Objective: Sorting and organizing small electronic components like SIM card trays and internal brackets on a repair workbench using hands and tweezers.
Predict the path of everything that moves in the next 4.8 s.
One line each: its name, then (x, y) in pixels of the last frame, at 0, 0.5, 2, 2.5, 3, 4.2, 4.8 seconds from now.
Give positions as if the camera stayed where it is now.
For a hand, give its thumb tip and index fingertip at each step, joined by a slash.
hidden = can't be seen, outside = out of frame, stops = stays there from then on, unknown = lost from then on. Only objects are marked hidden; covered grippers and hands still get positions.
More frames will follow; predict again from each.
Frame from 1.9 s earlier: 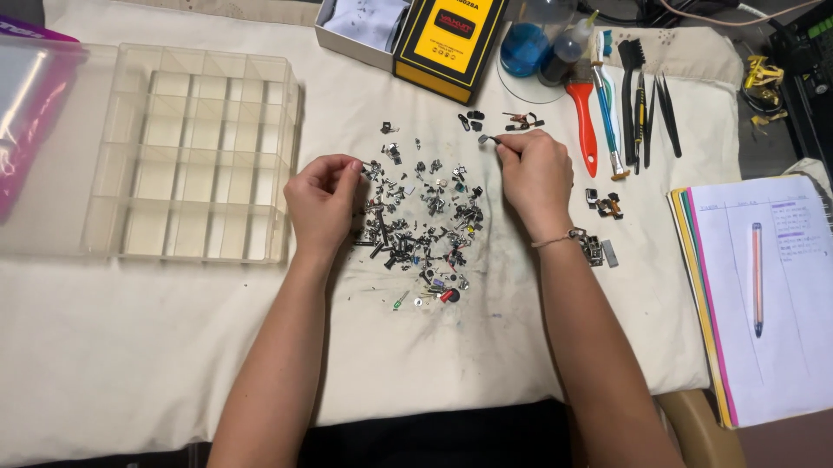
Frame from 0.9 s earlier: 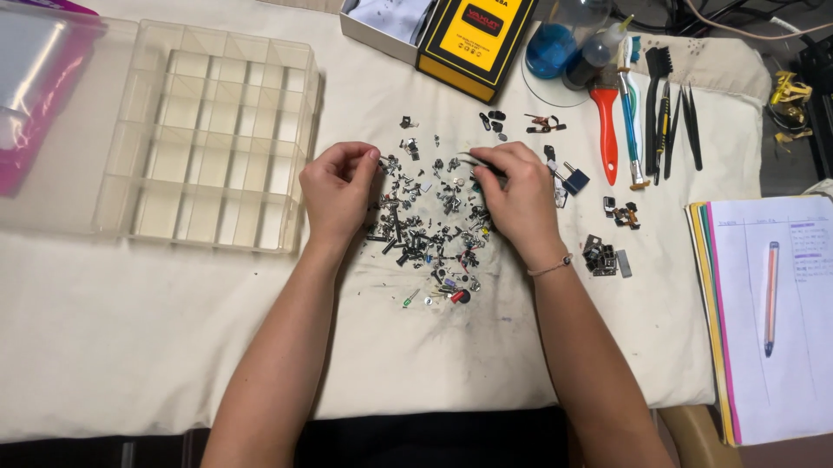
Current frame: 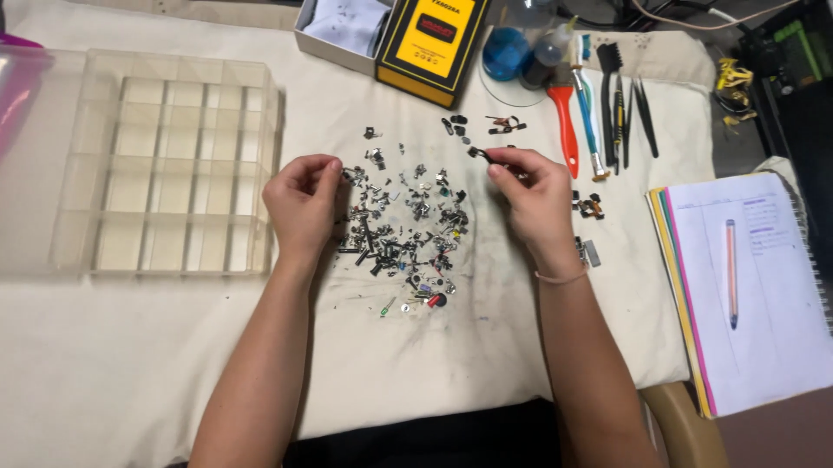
black curved tweezers: (501, 162) (567, 190) (491, 129) (475, 171) (467, 179) (518, 188) (568, 233)
black and gold flex strip: hidden hidden (479, 124) (510, 133) stops
small metal connector: hidden hidden hidden (443, 174) (443, 173) (492, 176) hidden
right hand: (489, 169)/(490, 151) (558, 194)/(562, 168) (495, 138)/(490, 125) (473, 176)/(465, 160) (463, 184)/(455, 168) (507, 187)/(503, 174) (555, 232)/(557, 213)

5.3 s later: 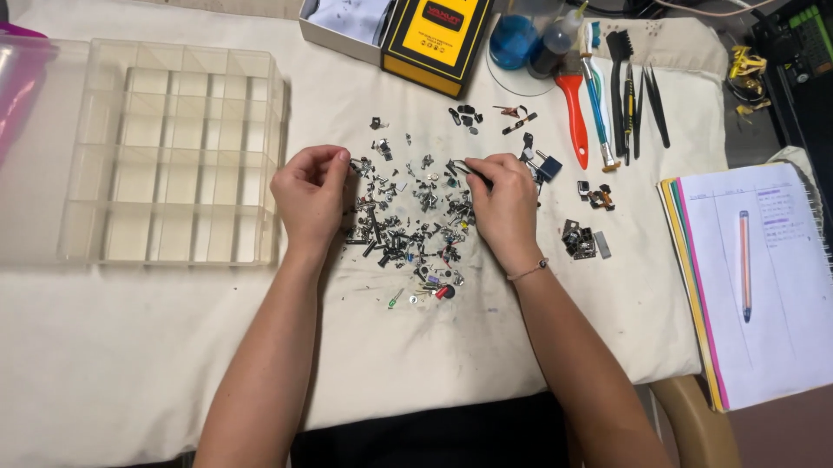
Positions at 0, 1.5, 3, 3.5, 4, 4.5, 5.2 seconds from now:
black curved tweezers: (474, 172) (559, 177) (499, 197) (583, 186) (628, 231) (509, 177) (485, 176)
small camera module: hidden hidden (503, 151) (568, 171) (604, 209) hidden hidden
right hand: (471, 178)/(467, 162) (560, 185)/(559, 171) (503, 181)/(488, 166) (566, 189)/(579, 171) (614, 228)/(620, 213) (500, 183)/(497, 162) (479, 180)/(473, 169)

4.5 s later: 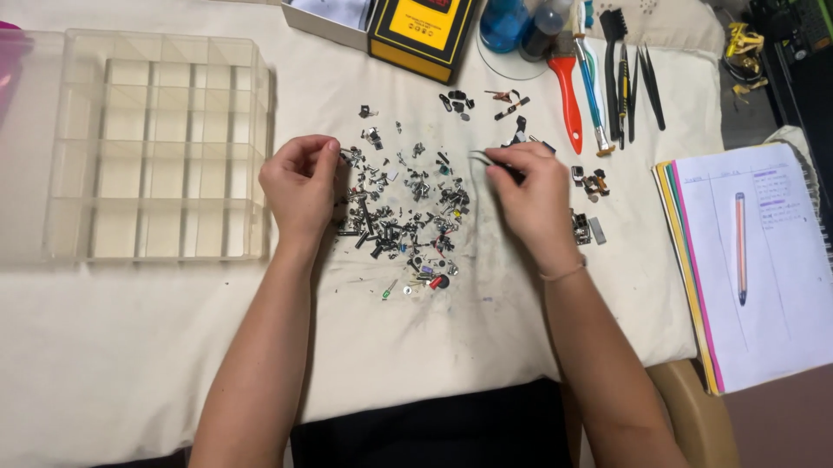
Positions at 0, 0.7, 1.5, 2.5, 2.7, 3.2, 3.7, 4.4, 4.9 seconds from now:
black curved tweezers: (500, 164) (476, 164) (491, 130) (403, 145) (400, 147) (402, 142) (405, 142) (436, 195) (464, 174)
thin black strip: hidden (451, 154) (472, 120) hidden hidden hidden hidden hidden hidden
small black square module: (376, 140) (376, 140) (376, 140) (376, 140) (376, 140) (377, 140) (377, 142) (419, 130) (454, 120)
right hand: (491, 170)/(487, 149) (470, 168)/(464, 156) (488, 135)/(484, 121) (406, 150)/(396, 137) (404, 152)/(395, 142) (407, 147)/(401, 139) (410, 148)/(402, 139) (431, 181)/(426, 185) (455, 150)/(460, 139)

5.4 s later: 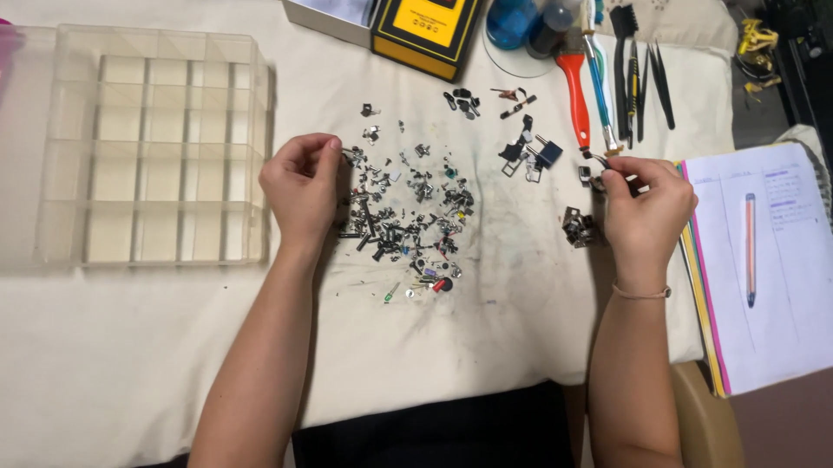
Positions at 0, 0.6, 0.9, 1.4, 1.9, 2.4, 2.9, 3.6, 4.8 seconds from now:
black curved tweezers: (612, 166) (635, 213) (623, 199) (618, 194) (634, 194) (422, 132) (397, 131) (430, 172) (575, 198)
small black square module: (587, 153) (609, 203) (597, 192) (597, 187) (599, 190) hidden hidden hidden hidden
small silver bracket: (371, 131) (371, 131) (371, 131) (371, 131) (371, 131) (371, 131) (371, 129) (412, 162) hidden
right hand: (613, 173)/(609, 162) (638, 222)/(639, 209) (623, 211)/(625, 198) (617, 203)/(618, 190) (631, 202)/(635, 188) (420, 138)/(412, 121) (398, 136)/(388, 124) (434, 172)/(426, 165) (560, 190)/(566, 175)

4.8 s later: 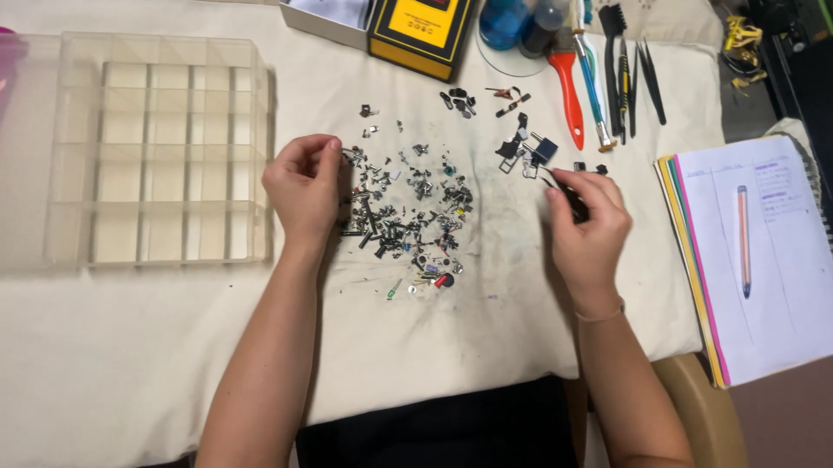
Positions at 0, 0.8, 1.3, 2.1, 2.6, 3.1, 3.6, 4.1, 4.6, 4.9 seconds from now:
black curved tweezers: (566, 194) (390, 113) (404, 105) (624, 211) (390, 107) (389, 107) (567, 152) (516, 145) (390, 129) (390, 129)
right hand: (551, 187)/(557, 171) (386, 118)/(379, 108) (404, 112)/(401, 100) (615, 218)/(618, 201) (386, 113)/(376, 98) (387, 107)/(379, 103) (563, 156)/(564, 146) (510, 149)/(510, 131) (393, 133)/(382, 122) (390, 131)/(380, 123)

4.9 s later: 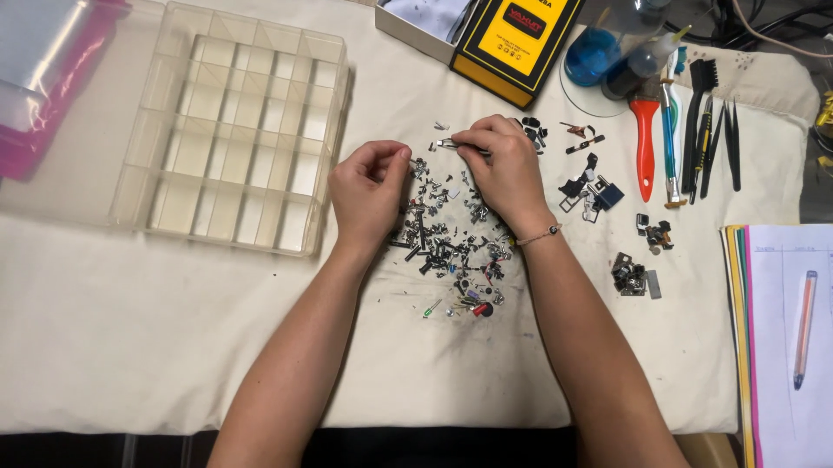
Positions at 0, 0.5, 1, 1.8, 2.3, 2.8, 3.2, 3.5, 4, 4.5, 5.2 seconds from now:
black curved tweezers: (462, 146) (577, 170) (635, 212) (470, 127) (484, 127) (494, 141) (616, 185) (620, 194) (477, 148) (456, 147) (625, 196)
small shiny metal clip: (440, 144) (567, 157) (619, 201) hidden hidden hidden hidden hidden hidden hidden hidden
tiny thin metal bracket: (441, 126) (441, 126) (441, 126) (441, 126) (458, 120) (489, 98) hidden hidden hidden hidden hidden
left hand: (405, 152)/(407, 148) (405, 154)/(407, 150) (400, 151)/(402, 145) (399, 145)/(396, 139) stops
right hand: (461, 148)/(454, 138) (573, 182)/(576, 166) (623, 214)/(631, 202) (469, 131)/(463, 118) (474, 128)/(469, 119) (494, 126)/(478, 121) (610, 190)/(615, 177) (616, 207)/(619, 192) (469, 152)/(464, 136) (453, 152)/(448, 140) (613, 195)/(620, 182)

